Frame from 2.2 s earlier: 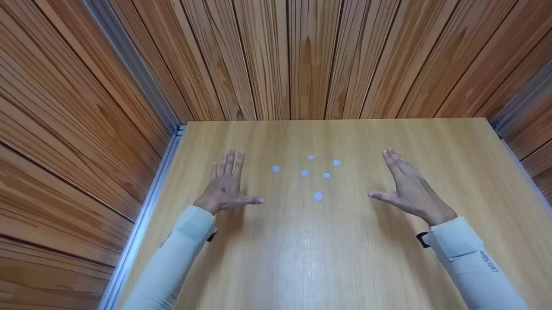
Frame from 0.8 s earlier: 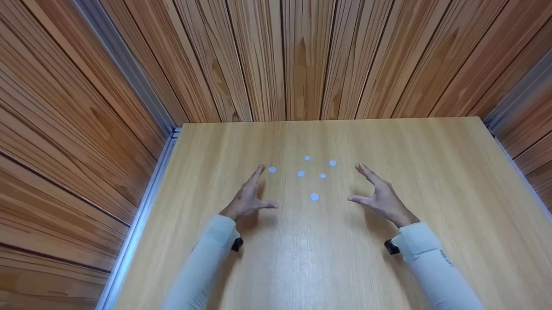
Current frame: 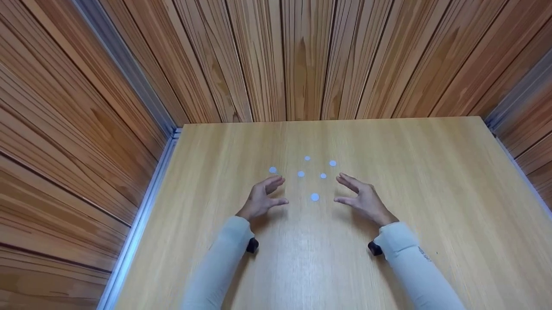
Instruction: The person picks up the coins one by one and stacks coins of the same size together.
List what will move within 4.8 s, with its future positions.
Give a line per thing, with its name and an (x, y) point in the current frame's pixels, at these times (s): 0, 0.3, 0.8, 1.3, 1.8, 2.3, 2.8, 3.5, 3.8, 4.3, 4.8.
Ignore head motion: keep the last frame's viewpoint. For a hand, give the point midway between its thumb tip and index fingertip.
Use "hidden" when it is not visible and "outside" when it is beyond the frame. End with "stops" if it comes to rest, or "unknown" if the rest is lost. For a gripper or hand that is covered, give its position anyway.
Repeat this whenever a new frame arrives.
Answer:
large silver coin: (315, 197) (315, 197) (315, 197) (315, 197) (315, 197) (315, 197) (315, 197) (312, 201) (308, 203) (302, 206) (295, 208)
left hand: (289, 189) (295, 191) (303, 192) (308, 187) (315, 192) (317, 196) (316, 196) (313, 199) (309, 201) (303, 203) (296, 206)
right hand: (343, 188) (338, 190) (329, 191) (323, 192) (322, 192) (321, 194) (320, 195) (318, 199) (315, 201) (308, 203) (301, 207)

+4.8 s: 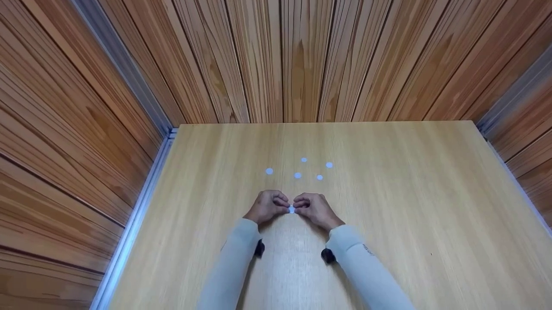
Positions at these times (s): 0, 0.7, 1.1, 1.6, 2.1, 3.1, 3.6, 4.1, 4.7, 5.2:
large silver coin: (292, 209) (285, 215) (282, 217) stops
left hand: (293, 207) (286, 213) (283, 216) (282, 216) (281, 216) (269, 190) (271, 179) (270, 172) stops
right hand: (298, 208) (291, 213) (288, 215) stops

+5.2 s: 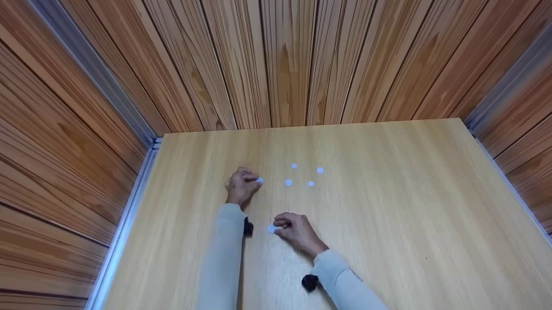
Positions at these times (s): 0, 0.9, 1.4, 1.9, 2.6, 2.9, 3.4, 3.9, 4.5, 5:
large silver coin: (260, 181) (259, 182) (259, 182) (256, 184) (253, 193) (254, 203) (258, 214) (263, 223) (265, 227) (266, 227)
left hand: (262, 178) (262, 181) (262, 181) (260, 183) (258, 192) (259, 201) (262, 214) (268, 222) (270, 227) (271, 228)

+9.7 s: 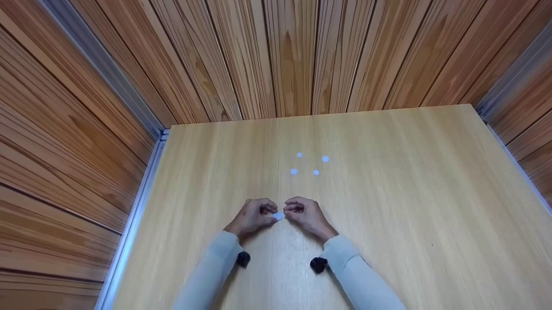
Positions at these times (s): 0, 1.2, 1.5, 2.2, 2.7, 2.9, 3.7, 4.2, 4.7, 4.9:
right hand: (290, 210) (302, 183) (302, 175) (300, 166) (298, 167) (298, 168) (296, 170) (296, 173) stops

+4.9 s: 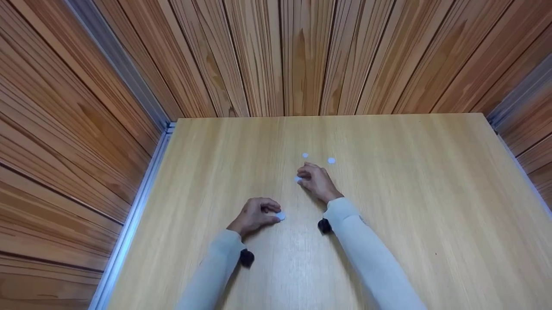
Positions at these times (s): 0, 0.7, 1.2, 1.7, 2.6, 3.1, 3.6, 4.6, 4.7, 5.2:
medium silver coin: (298, 179) (298, 187) (298, 196) (304, 205) (309, 216) (304, 220) stops
right hand: (302, 177) (301, 186) (301, 194) (308, 202) (313, 214) (307, 217) stops

